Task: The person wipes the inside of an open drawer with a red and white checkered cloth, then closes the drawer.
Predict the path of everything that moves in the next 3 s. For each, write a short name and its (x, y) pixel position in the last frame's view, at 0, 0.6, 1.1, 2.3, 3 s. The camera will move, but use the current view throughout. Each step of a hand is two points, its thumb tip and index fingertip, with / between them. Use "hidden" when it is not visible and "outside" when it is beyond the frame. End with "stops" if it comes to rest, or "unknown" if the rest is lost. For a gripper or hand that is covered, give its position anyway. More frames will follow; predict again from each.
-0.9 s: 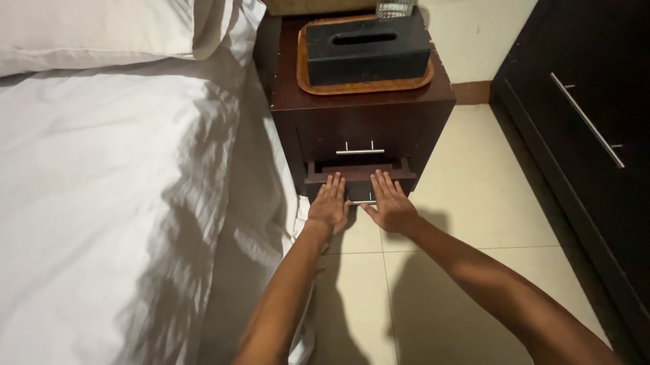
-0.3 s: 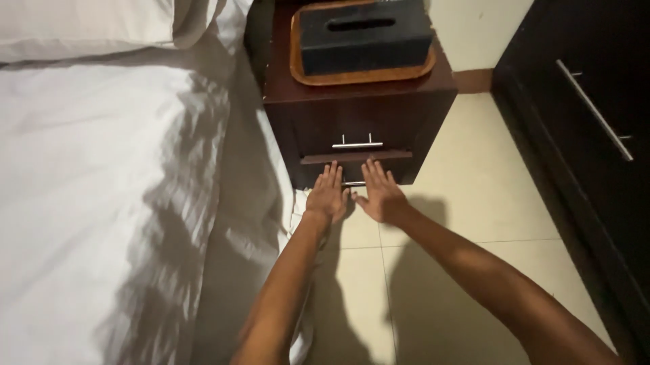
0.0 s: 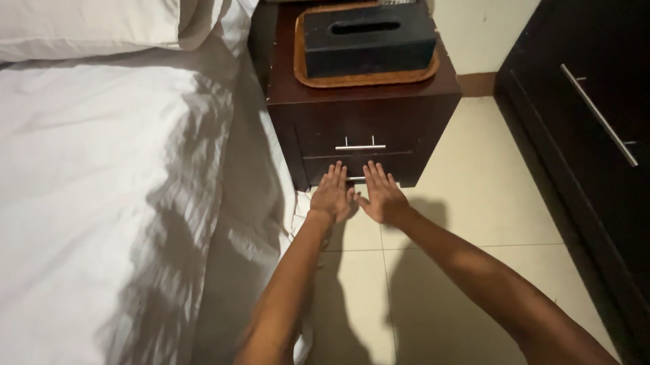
left hand: (352, 188)/(343, 166) (345, 188)/(335, 166) (330, 117)/(315, 85) unknown
right hand: (354, 196)/(368, 165) (356, 193)/(369, 163) (364, 117)/(387, 76) unknown

